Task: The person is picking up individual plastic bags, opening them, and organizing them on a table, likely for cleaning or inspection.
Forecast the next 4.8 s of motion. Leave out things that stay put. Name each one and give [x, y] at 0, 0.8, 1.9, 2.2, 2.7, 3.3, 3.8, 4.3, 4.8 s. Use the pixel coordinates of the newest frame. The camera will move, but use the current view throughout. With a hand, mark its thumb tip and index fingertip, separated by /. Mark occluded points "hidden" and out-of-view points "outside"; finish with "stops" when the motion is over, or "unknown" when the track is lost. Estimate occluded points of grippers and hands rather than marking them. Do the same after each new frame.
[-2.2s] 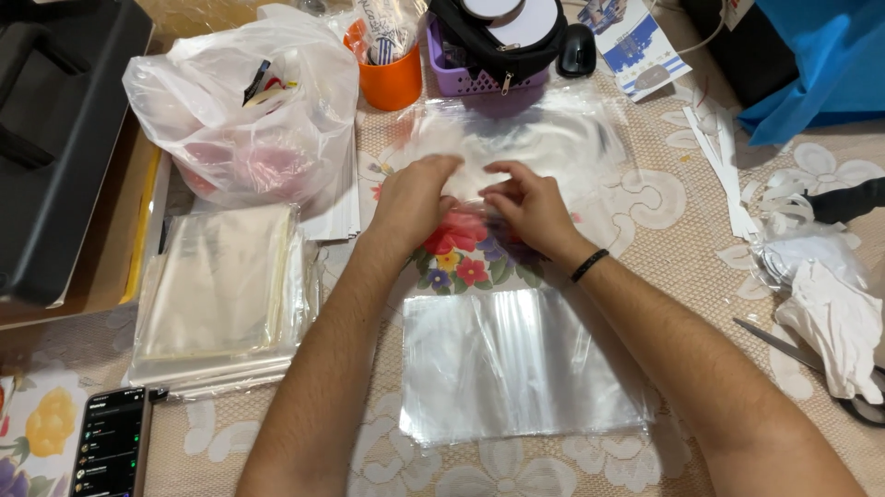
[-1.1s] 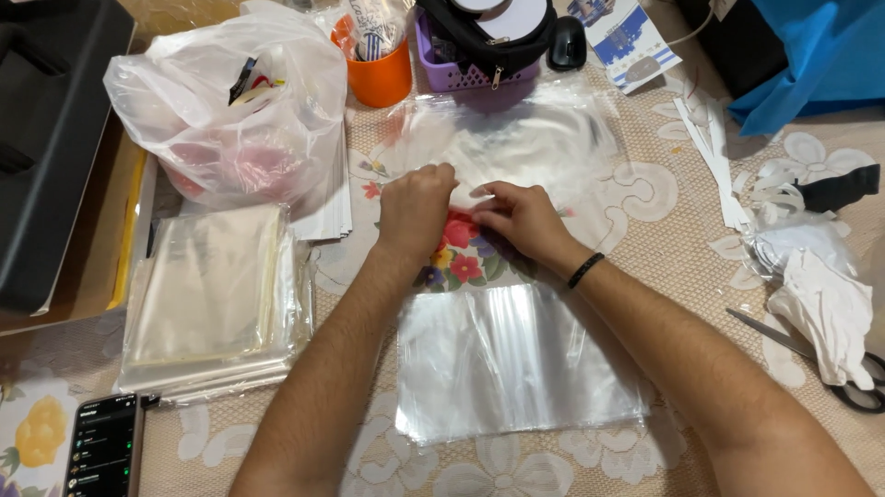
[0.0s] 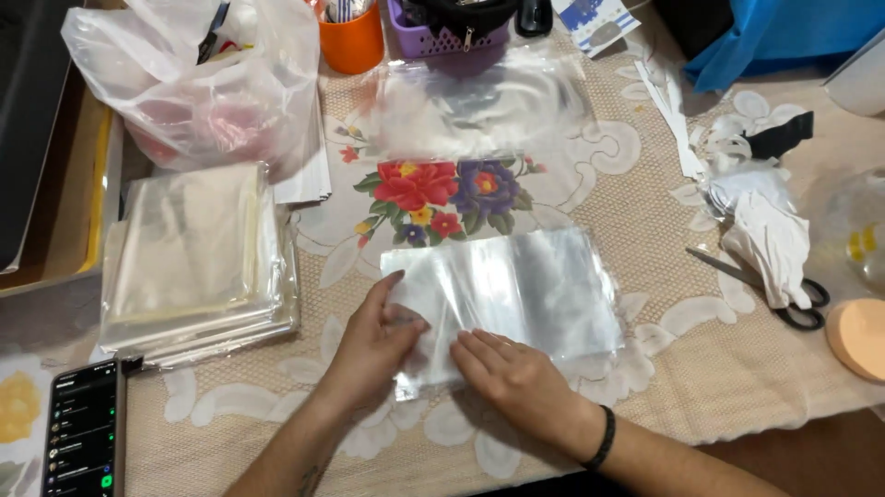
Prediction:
left hand: [418, 314]/[403, 272] [416, 291]/[363, 250] [477, 116]/[474, 113] [450, 94]/[463, 91] [480, 122]/[489, 115] [440, 97]/[457, 105] [484, 123]/[486, 98] [456, 107]/[460, 90] [474, 118]/[483, 104]
right hand: [465, 367]/[454, 345] [562, 332]/[581, 264] [540, 148]/[550, 103] [539, 130]/[536, 125] [524, 110]/[536, 87] [537, 156]/[535, 131] [535, 113]/[530, 111] [532, 137]/[540, 112] [537, 118]/[535, 120]

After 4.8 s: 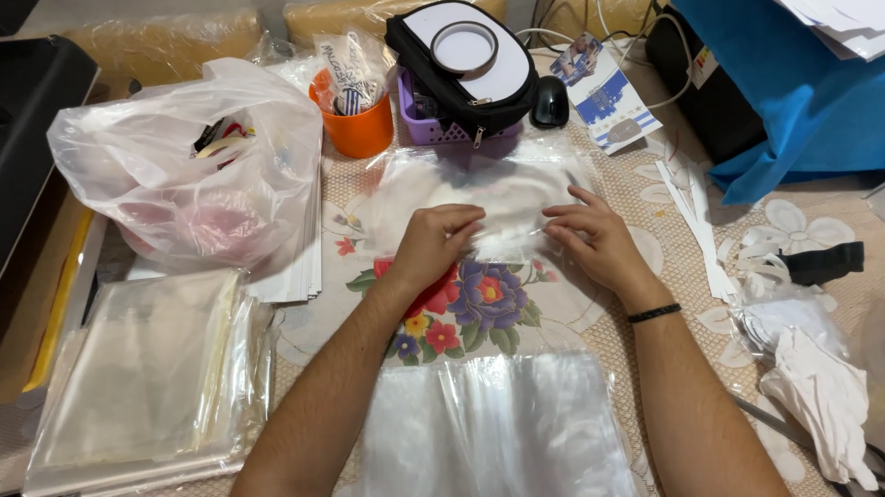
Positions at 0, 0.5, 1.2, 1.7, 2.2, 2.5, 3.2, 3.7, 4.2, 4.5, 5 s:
clear plastic bag: [487, 207] [488, 210] [492, 207] [462, 179] [465, 168] [528, 192] [498, 468] [498, 449] [502, 468] [497, 460] [496, 443]
left hand: [478, 227]/[488, 213] [483, 223]/[484, 219] [477, 225]/[493, 203] [415, 189]/[399, 184] [429, 184]/[441, 157] [496, 202]/[514, 152] outside outside outside/[301, 430] [292, 466]/[337, 400] [460, 338]/[450, 293]
right hand: [547, 230]/[544, 229] [541, 237]/[551, 209] [539, 241]/[539, 231] [549, 231]/[548, 222] [567, 222]/[549, 217] [621, 190]/[503, 215] [599, 462]/[613, 476] [612, 458]/[634, 397] [684, 486]/[679, 424] [693, 478]/[661, 410] [577, 362]/[594, 299]

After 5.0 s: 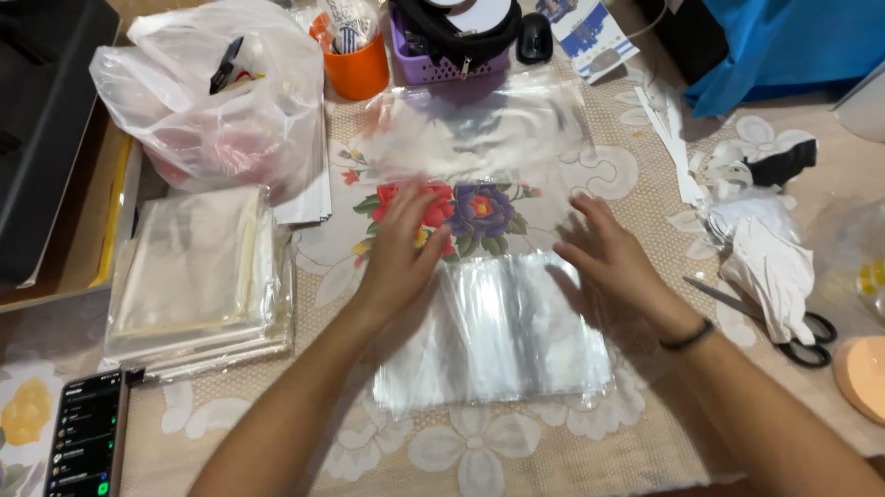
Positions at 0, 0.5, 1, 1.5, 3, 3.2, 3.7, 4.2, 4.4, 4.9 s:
clear plastic bag: [484, 135] [475, 137] [474, 123] [446, 77] [482, 130] stops
left hand: [450, 227]/[439, 192] [485, 188]/[481, 162] [474, 156]/[515, 131] [409, 83]/[428, 73] [498, 144]/[491, 140] [500, 148]/[490, 141] [479, 125]/[476, 119] [514, 139]/[509, 131] [499, 132]/[492, 116] [501, 137]/[501, 140]
right hand: [553, 250]/[568, 199] [524, 178]/[516, 160] [516, 113]/[512, 115] [531, 171]/[533, 128] [541, 136]/[556, 106] [528, 152]/[551, 101] [542, 147]/[546, 140] [526, 130]/[531, 128] [526, 129]/[533, 126] [527, 119]/[539, 99]

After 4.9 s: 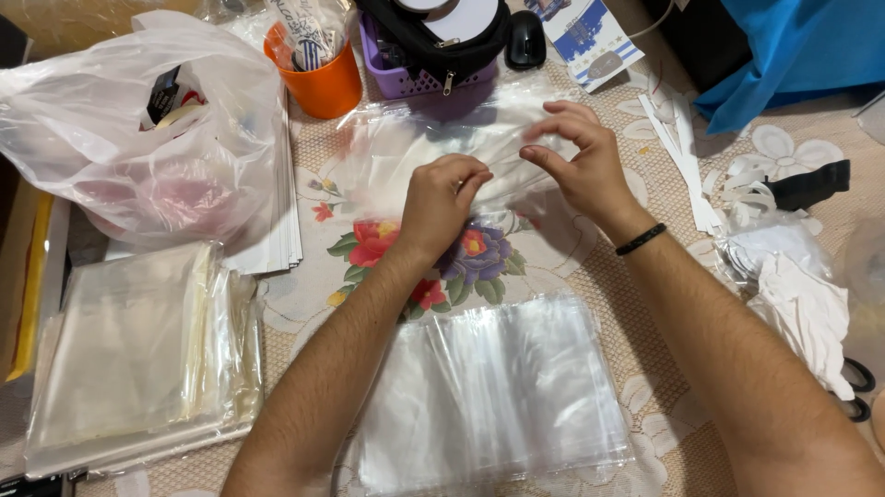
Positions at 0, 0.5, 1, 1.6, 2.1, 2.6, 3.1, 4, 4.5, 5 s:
clear plastic bag: [465, 163] [415, 84] [466, 173] [461, 165] [455, 162] [446, 159] [300, 72] [465, 165] [415, 127] [388, 145]
left hand: [490, 170]/[490, 173] [346, 37]/outside [466, 169]/[470, 126] [445, 179]/[445, 163] [460, 179]/[468, 171] [445, 188]/[482, 175] [295, 111]/[269, 40] [491, 206]/[491, 189] [370, 135]/[358, 113] [347, 129]/[293, 95]
right hand: [520, 149]/[533, 125] [519, 229]/[510, 184] [535, 212]/[522, 207] [495, 186]/[506, 180] [487, 163]/[488, 157] [478, 133]/[486, 95] [541, 187]/[533, 147] [522, 176]/[523, 172] [532, 197]/[537, 147] [536, 190]/[527, 175]

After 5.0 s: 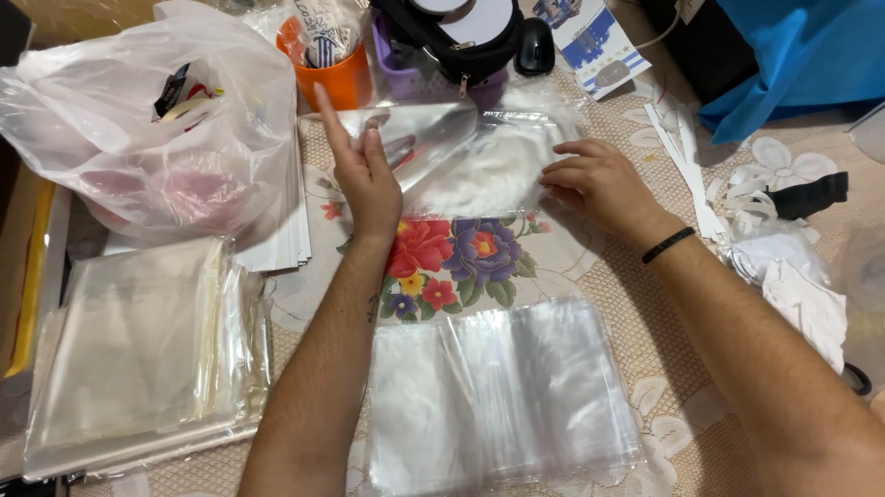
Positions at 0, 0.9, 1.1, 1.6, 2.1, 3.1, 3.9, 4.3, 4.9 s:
clear plastic bag: [408, 145] [431, 152] [437, 152] [473, 166] [466, 172] [449, 149] [440, 152] [444, 154] [459, 171]
left hand: [367, 127]/[316, 91] [380, 132]/[340, 90] [386, 132]/[352, 87] [477, 180]/[508, 150] [510, 208]/[511, 142] [415, 171]/[390, 131] [410, 163]/[385, 135] [416, 164]/[380, 130] [472, 170]/[469, 147]
right hand: [549, 194]/[540, 179] [527, 160]/[545, 145] [540, 133]/[540, 145] [540, 170]/[537, 185] [561, 143]/[541, 174] [545, 164]/[559, 129] [539, 132]/[541, 128] [547, 128]/[555, 129] [540, 167]/[536, 172]

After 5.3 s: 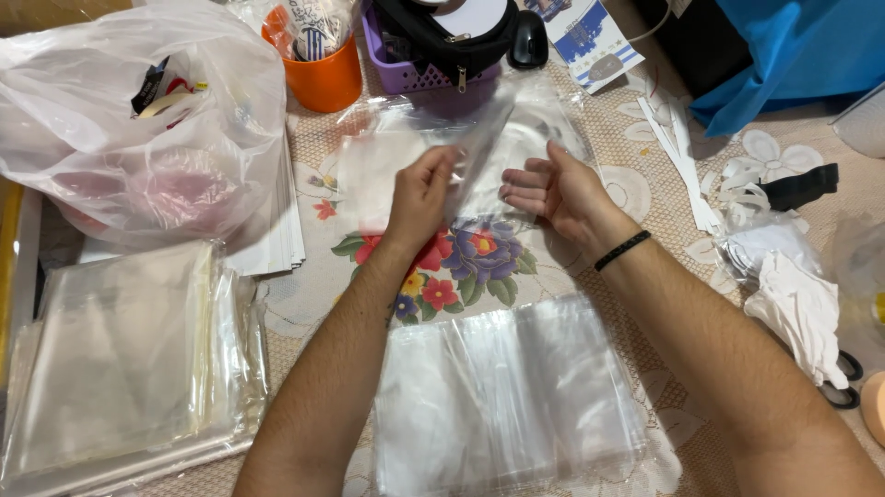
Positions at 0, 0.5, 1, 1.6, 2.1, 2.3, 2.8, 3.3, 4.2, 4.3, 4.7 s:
clear plastic bag: [436, 166] [452, 179] [462, 162] [506, 153] [470, 213] [479, 224] [473, 227] [494, 207] [501, 420] stops
left hand: [453, 161]/[470, 157] [484, 183]/[505, 183] [423, 150]/[316, 113] [396, 226]/[386, 190] [390, 248]/[380, 233] [403, 253]/[371, 228] [393, 226]/[387, 214] [395, 225]/[401, 219] [408, 453]/[349, 388] [397, 457]/[323, 392] [448, 376]/[430, 318]
right hand: [553, 144]/[527, 166] [515, 166]/[524, 167] [534, 152]/[534, 131] [591, 118]/[575, 98] [551, 224]/[548, 210] [545, 244]/[552, 204] [539, 222]/[544, 208] [548, 216]/[549, 205] [593, 398]/[628, 332] [605, 416]/[647, 340] [561, 324]/[571, 263]

